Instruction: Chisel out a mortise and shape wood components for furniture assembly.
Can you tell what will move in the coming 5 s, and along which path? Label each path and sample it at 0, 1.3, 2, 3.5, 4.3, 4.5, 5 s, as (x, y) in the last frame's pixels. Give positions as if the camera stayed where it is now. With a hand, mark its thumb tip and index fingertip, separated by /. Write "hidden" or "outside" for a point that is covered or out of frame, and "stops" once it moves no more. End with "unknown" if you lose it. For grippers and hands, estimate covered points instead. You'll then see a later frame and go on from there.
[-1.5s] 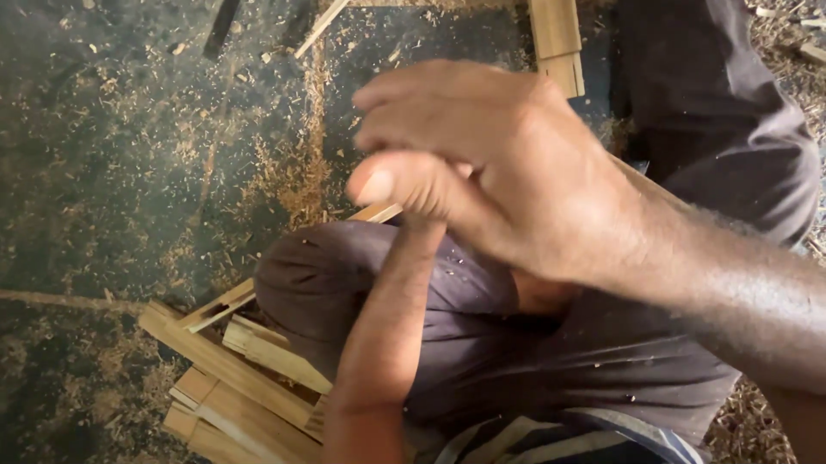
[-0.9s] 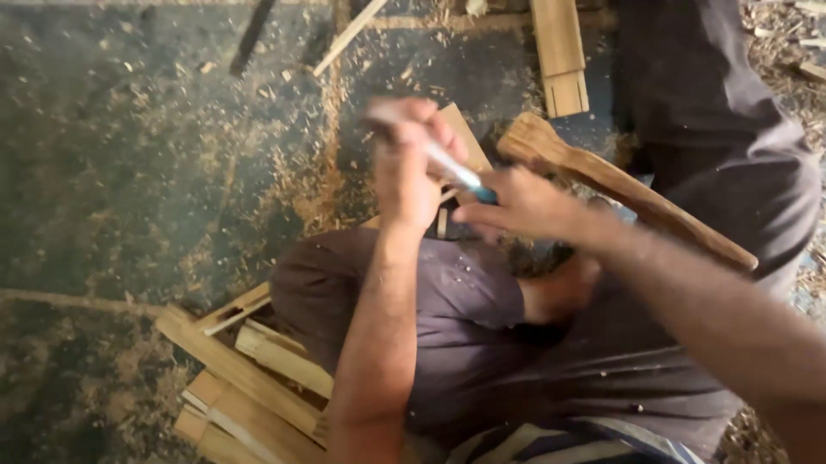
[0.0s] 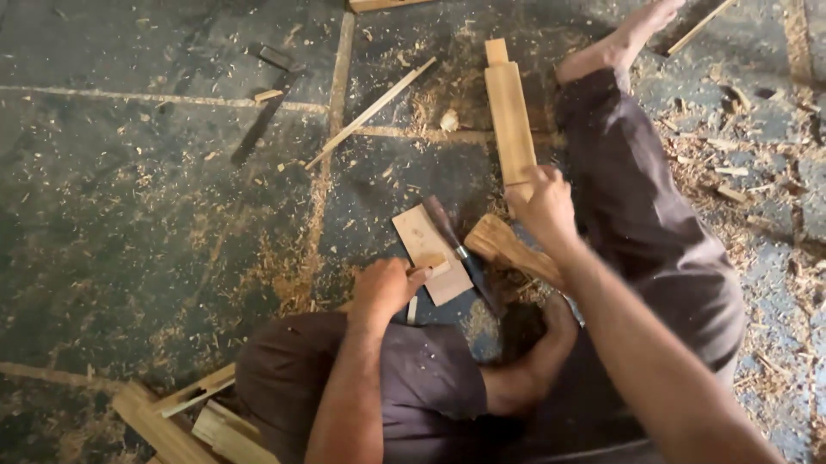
short wooden plank with tenons: (511, 122) (319, 340) outside (348, 215) (352, 188) (356, 190) (368, 195)
long wooden rail with mortises: (342, 309) (193, 429) (193, 429) (193, 429) (301, 328) (306, 328) (317, 328)
left hand: (429, 272)/(405, 274) (411, 274)/(393, 253) (422, 284)/(402, 250) (398, 250)/(394, 226) (405, 245)/(400, 227) (406, 248)/(398, 231) (413, 273)/(394, 241)
right hand: (506, 197)/(521, 175) (608, 268)/(568, 261) (468, 330)/(450, 275) (473, 254)/(476, 244) (447, 273)/(456, 247) stops

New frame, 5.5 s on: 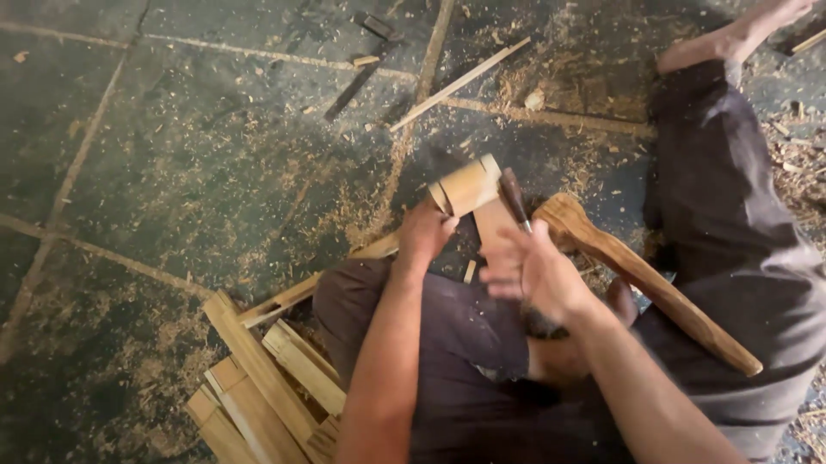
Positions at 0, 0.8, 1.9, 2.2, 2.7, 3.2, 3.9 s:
short wooden plank with tenons: (465, 188) (524, 272) (525, 287) (522, 280) (471, 171) (457, 130) (451, 135)
long wooden rail with mortises: (368, 253) (354, 232) (357, 223) (353, 225) (355, 255) (354, 253) (350, 249)
left hand: (456, 217)/(448, 200) (449, 215)/(465, 186) (445, 220)/(447, 185) (446, 208)/(443, 180) (446, 231)/(455, 220) (452, 240)/(445, 217) (451, 240)/(444, 222)
right hand: (540, 226)/(497, 231) (582, 275)/(505, 282) (565, 320)/(548, 323) (563, 309)/(551, 293) (615, 276)/(555, 231) (557, 300)/(536, 296) (534, 318)/(518, 317)

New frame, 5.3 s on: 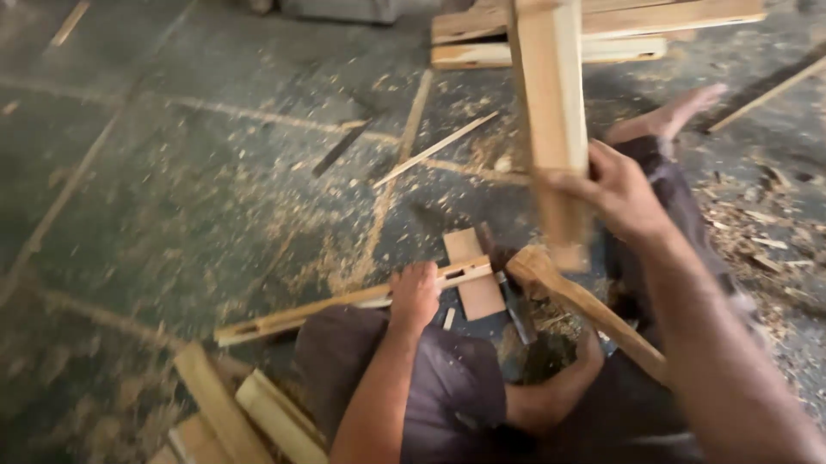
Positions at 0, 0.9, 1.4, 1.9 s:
short wooden plank with tenons: (552, 122) (594, 195) stops
long wooden rail with mortises: (355, 302) (359, 305) (387, 230) (487, 118)
left hand: (435, 288)/(431, 269) (386, 294)/(387, 293) (400, 229)/(410, 209) (524, 153)/(535, 133)
right hand: (549, 181)/(553, 161) (606, 251)/(606, 241) (600, 250)/(604, 239) (595, 253)/(602, 239)

